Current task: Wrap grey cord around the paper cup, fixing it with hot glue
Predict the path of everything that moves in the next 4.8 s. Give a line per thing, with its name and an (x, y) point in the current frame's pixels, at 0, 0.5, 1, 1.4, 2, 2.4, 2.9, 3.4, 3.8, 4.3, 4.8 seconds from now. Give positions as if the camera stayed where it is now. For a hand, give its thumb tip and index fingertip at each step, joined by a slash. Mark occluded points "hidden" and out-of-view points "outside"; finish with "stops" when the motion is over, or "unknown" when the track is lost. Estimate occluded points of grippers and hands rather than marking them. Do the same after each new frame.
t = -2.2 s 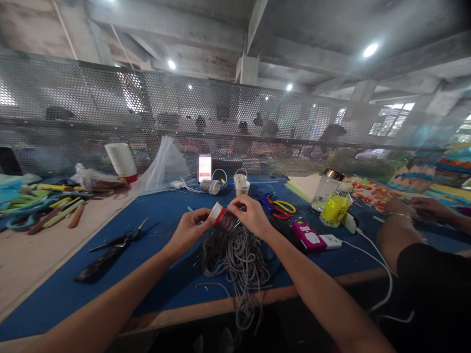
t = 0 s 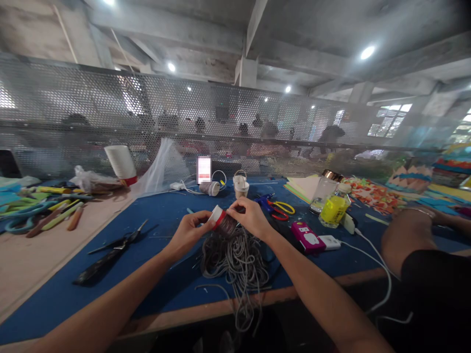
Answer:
cord-wrapped paper cup with red band: (222, 220) (222, 220) (223, 220) (223, 219) (223, 220) (223, 220) (222, 220) (222, 220) (222, 217) (218, 211) (217, 211)
left hand: (217, 222)/(222, 220) (218, 222)/(222, 221) (218, 222)/(223, 219) (218, 222)/(222, 221) (218, 222)/(222, 221) (218, 222)/(223, 219) (218, 222)/(223, 221) (218, 223)/(224, 221) (217, 220)/(222, 217) (212, 214)/(217, 210) (208, 208)/(212, 211)
right hand: (229, 210)/(230, 212) (228, 210)/(230, 213) (228, 210)/(230, 213) (229, 210)/(230, 213) (229, 210)/(230, 213) (229, 211)/(230, 213) (229, 210)/(230, 213) (229, 210)/(230, 213) (232, 204)/(229, 207) (226, 208)/(227, 202) (223, 214)/(225, 201)

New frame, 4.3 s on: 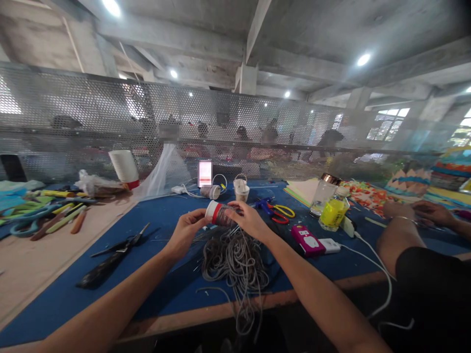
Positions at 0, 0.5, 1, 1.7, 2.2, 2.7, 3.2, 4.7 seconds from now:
blue hot glue gun: (265, 207) (265, 207) (265, 207) (265, 207) (265, 207) (265, 207) (260, 206) (252, 194)
left hand: (213, 217)/(218, 214) (210, 211)/(213, 214) (211, 213)/(215, 216) (207, 213)/(210, 215) (207, 214)/(208, 217) (208, 214)/(209, 218) (208, 215)/(212, 216) (210, 215)/(213, 212)
right hand: (227, 211)/(227, 205) (224, 217)/(226, 204) (223, 221)/(225, 204) (247, 196)/(245, 194) (262, 195)/(260, 198) (264, 197)/(264, 199) (265, 209)/(269, 202) (249, 194)/(247, 199)

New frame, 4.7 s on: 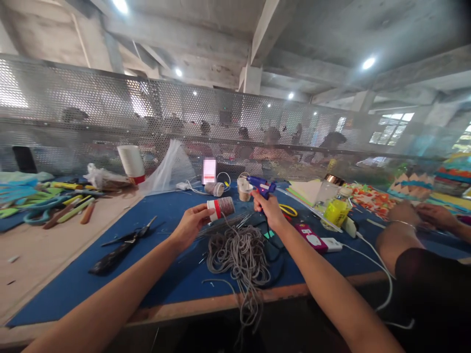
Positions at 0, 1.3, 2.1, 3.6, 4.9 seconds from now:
cord-wrapped paper cup with red band: (220, 208) (214, 199) stops
blue hot glue gun: (262, 187) (240, 208) stops
right hand: (254, 190)/(252, 196) (232, 218)/(239, 220) stops

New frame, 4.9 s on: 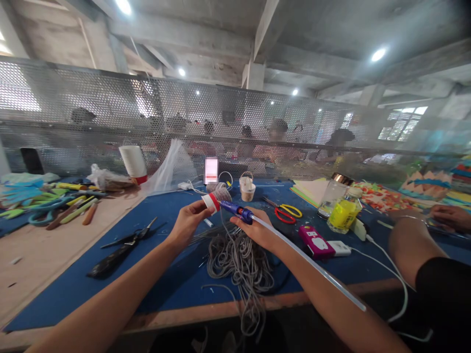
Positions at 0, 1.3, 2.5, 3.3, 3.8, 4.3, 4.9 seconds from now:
cord-wrapped paper cup with red band: (215, 200) (216, 201) (211, 200) (221, 210) (210, 207) (210, 206) (214, 204)
blue hot glue gun: (241, 213) (243, 207) (277, 196) (274, 202) (272, 206) stops
left hand: (214, 209)/(216, 201) (216, 210)/(219, 203) (211, 206)/(211, 200) (217, 218)/(219, 209) (209, 214)/(209, 205) stops
right hand: (233, 219)/(240, 223) (236, 214)/(237, 217) (278, 203)/(283, 198) (261, 204)/(261, 203) (243, 212)/(242, 215) (237, 211)/(235, 215) (228, 216)/(225, 216)

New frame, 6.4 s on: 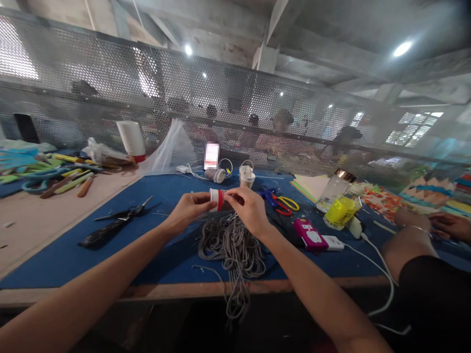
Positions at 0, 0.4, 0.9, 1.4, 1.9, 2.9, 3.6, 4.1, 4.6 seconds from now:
left hand: (218, 204)/(222, 197) (219, 206)/(224, 199) (220, 207)/(225, 201) (221, 208)/(226, 202) (220, 208)/(225, 202) (220, 210)/(225, 206) (220, 211)/(224, 209) stops

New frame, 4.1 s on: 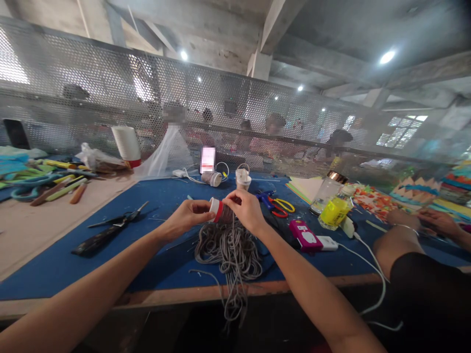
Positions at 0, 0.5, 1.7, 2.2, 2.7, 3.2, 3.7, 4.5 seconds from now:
cord-wrapped paper cup with red band: (221, 211) (221, 211) (221, 212) (221, 213) (221, 212) (221, 207) (222, 202) (214, 194)
left hand: (217, 215)/(221, 213) (217, 216)/(222, 213) (217, 216)/(223, 212) (217, 217)/(222, 213) (217, 217)/(223, 213) (214, 209)/(220, 204) (215, 198)/(222, 198) (207, 196)/(213, 196)
right hand: (224, 200)/(226, 202) (224, 200)/(226, 202) (224, 200)/(226, 202) (224, 200)/(226, 203) (225, 198)/(225, 202) (235, 189)/(231, 190) (235, 191)/(230, 194) (250, 185)/(249, 182)

